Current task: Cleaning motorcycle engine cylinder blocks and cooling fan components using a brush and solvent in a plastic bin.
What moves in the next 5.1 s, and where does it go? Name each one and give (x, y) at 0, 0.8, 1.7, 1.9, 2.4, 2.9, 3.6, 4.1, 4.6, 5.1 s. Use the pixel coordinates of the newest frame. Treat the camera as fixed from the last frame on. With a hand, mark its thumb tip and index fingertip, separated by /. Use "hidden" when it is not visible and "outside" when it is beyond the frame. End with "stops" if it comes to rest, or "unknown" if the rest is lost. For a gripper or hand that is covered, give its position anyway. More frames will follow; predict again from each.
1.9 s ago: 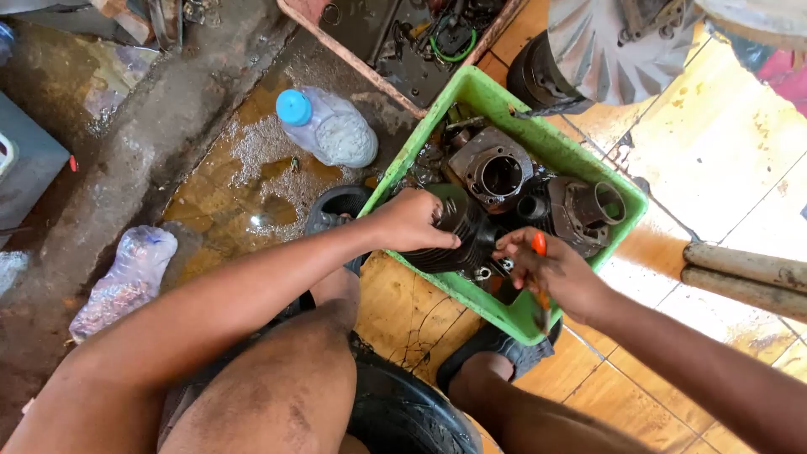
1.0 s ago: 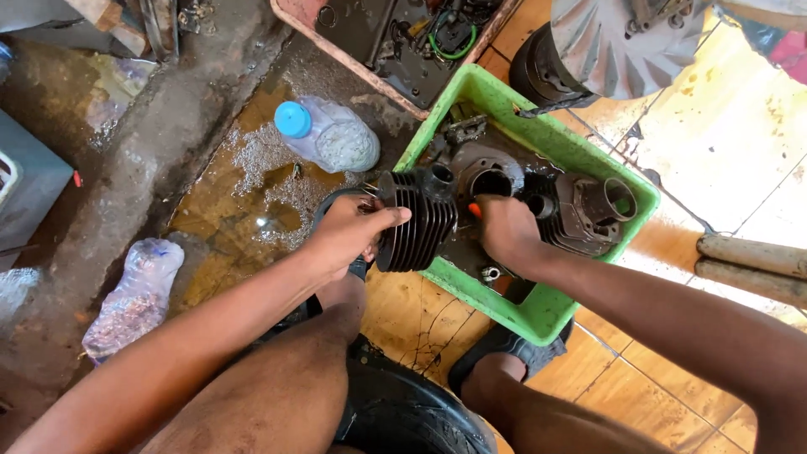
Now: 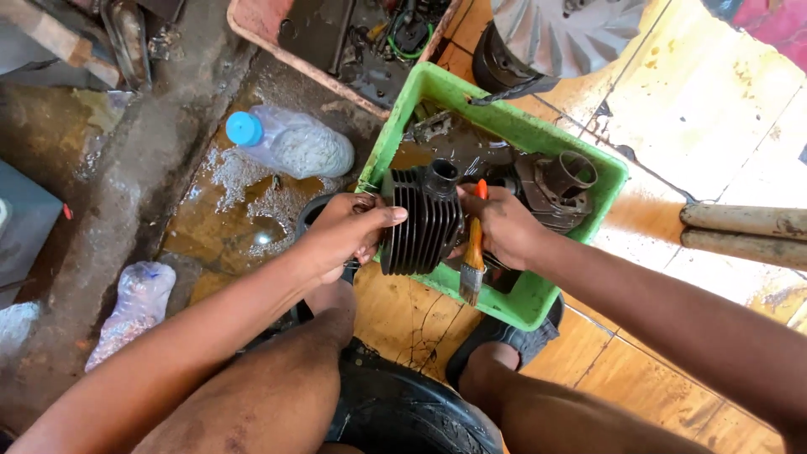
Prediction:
black finned cylinder block: (421, 222) (458, 226) (428, 223) (415, 224) (433, 216) (429, 202) (425, 181) (427, 212) stops
orange-handled paintbrush: (474, 242) (514, 206) (483, 206) (479, 204) (477, 253) (485, 179) (481, 171) (495, 206) (497, 213) (479, 222)
left hand: (399, 217)/(385, 230) (451, 251)/(441, 239) (411, 219)/(396, 236) (405, 193)/(394, 223) (423, 214)/(399, 229) (431, 197)/(408, 211) (429, 211)/(415, 203) (415, 260)/(398, 233) (415, 268)/(407, 228) (378, 189)/(402, 204)
right hand: (452, 191)/(440, 193) (498, 194)/(480, 190) (461, 185)/(453, 183) (459, 187)/(451, 183) (475, 177)/(461, 186) (477, 136)/(461, 152) (488, 112)/(470, 139) (472, 169)/(483, 182) (543, 197)/(509, 191) (464, 215)/(461, 202)

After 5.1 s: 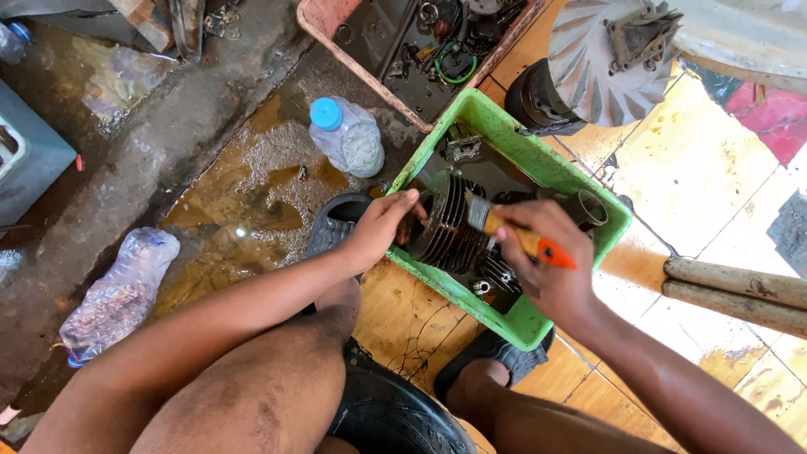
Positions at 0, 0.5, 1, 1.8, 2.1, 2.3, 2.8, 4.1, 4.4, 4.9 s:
orange-handled paintbrush: (514, 233) (512, 248) (505, 263) (498, 279) (504, 264) (491, 279) (502, 265) (488, 285) (494, 254) (495, 260)
left hand: (409, 193)/(427, 211) (401, 210)/(418, 209) (459, 220)/(464, 169) (459, 226)/(452, 166) (460, 226)/(451, 167) (458, 223)/(446, 167) (453, 226)/(444, 170) stops
right hand: (502, 224)/(501, 213) (499, 243)/(493, 234) (490, 259)/(482, 254) (481, 280)/(471, 274) (487, 259)/(477, 250) (484, 274)/(465, 274) (485, 262)/(474, 258) (468, 283)/(459, 283) (479, 249)/(472, 249) (479, 255)/(475, 256)

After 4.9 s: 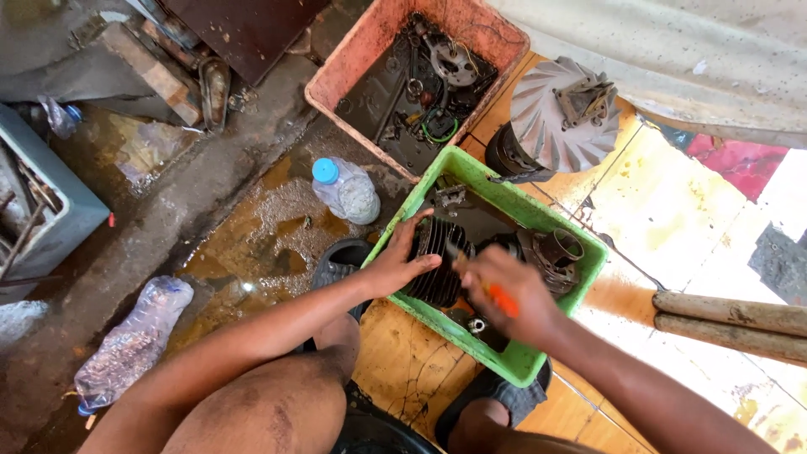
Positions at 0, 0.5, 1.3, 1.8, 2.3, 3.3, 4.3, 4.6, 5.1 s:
black finned cylinder block: (436, 260) (436, 257) (436, 257) (439, 258) (433, 257) (395, 256) (418, 280) (428, 297) (446, 287)
orange-handled paintbrush: (482, 280) (473, 292) (489, 277) (537, 263) (512, 277) (489, 281) (478, 233) stops
left hand: (443, 254)/(433, 205) (438, 249)/(429, 204) (455, 253)/(417, 243) (466, 256)/(416, 238) (444, 254)/(409, 236) (375, 243)/(371, 241) (371, 268)/(385, 255) (390, 287)/(402, 276) (401, 291)/(443, 277)
right hand: (467, 276)/(464, 278) (468, 286)/(455, 295) (495, 268)/(475, 269) (557, 252)/(532, 253) (525, 267)/(503, 263) (489, 272)/(476, 272) (471, 251)/(447, 261) (478, 271)/(455, 283) (478, 234)/(440, 272)

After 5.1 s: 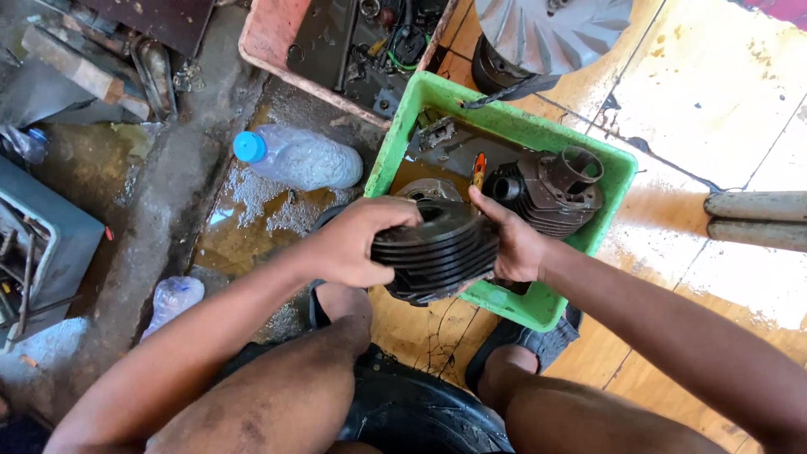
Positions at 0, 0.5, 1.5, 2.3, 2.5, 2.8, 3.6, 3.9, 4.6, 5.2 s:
black finned cylinder block: (435, 250) (440, 273) (443, 229) (436, 228) (431, 225) (425, 228) (438, 233) (439, 225) (427, 224) (419, 223)
left hand: (383, 264)/(427, 242) (396, 282)/(412, 276) (441, 242)/(437, 240) (449, 277)/(414, 186) (435, 274)/(401, 190) (432, 273)/(400, 194) (424, 287)/(425, 200) (426, 272)/(428, 187) (428, 275)/(417, 177) (419, 276)/(410, 184)
right hand: (465, 180)/(432, 230) (460, 257)/(455, 232) (447, 217)/(482, 176) (435, 169)/(454, 170) (443, 161)/(453, 194) (427, 202)/(441, 209) (463, 198)/(453, 220) (467, 185)/(455, 206) (465, 187)/(462, 223) (447, 184)/(456, 196)

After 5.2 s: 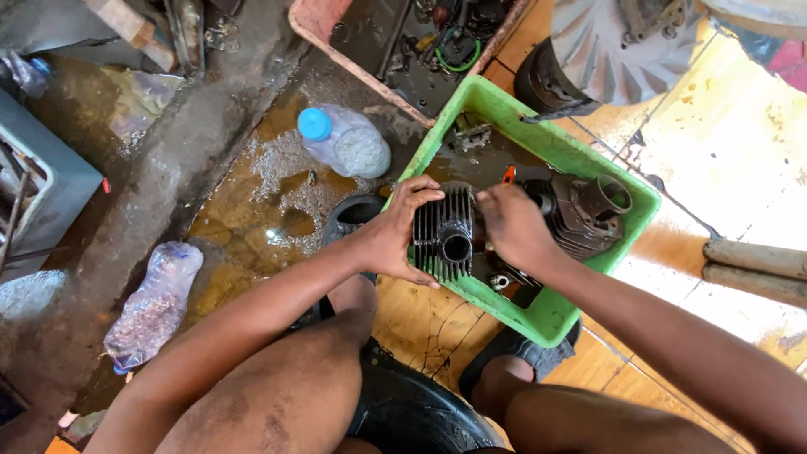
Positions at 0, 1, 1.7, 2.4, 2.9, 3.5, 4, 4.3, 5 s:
metal coil spring: hidden hidden (425, 223) (465, 250) (465, 252) (465, 254) (457, 254) stops
left hand: (439, 284)/(443, 193) (392, 220)/(382, 196) (407, 241)/(414, 210) (447, 284)/(458, 255) (451, 278)/(469, 269) (450, 265)/(471, 239) (423, 267)/(452, 259) (421, 256)/(450, 252) (437, 286)/(446, 191)
right hand: (476, 197)/(481, 210) (456, 279)/(448, 202) (457, 282)/(452, 203) (449, 287)/(443, 206) (441, 289)/(440, 205) (447, 282)/(440, 204) (445, 283)/(439, 204) (443, 285)/(437, 203) (450, 278)/(445, 201)

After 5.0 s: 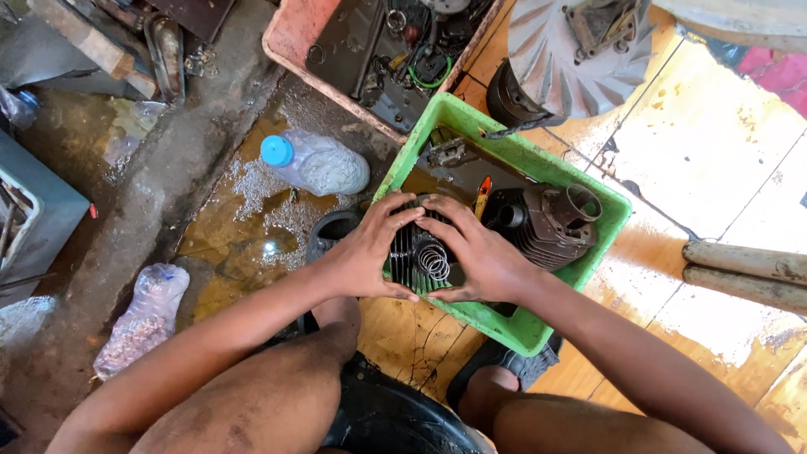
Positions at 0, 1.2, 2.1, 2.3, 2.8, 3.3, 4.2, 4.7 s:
black finned cylinder block: (421, 250) (415, 243) (413, 249) (422, 228) (482, 178) (474, 180) stops
metal coil spring: (434, 262) (424, 258) (428, 267) (446, 243) (500, 175) (483, 183) (505, 152) (505, 152)
bunch of flat metal plates and gaskets: (603, 26) (603, 26) (603, 26) (603, 26) (603, 26) (603, 26) (617, 10) (634, 4)
left hand: (418, 299)/(423, 207) (424, 271)/(391, 188) (402, 226)/(395, 201) (414, 197)/(405, 180) (487, 134)/(463, 139) (478, 165)/(447, 158) (417, 251)/(418, 203) (417, 254)/(420, 205)
right hand: (429, 291)/(420, 217) (435, 269)/(456, 220) (450, 245)/(438, 221) (460, 215)/(443, 191) (514, 153)/(499, 136) (501, 159)/(485, 142) outside outside

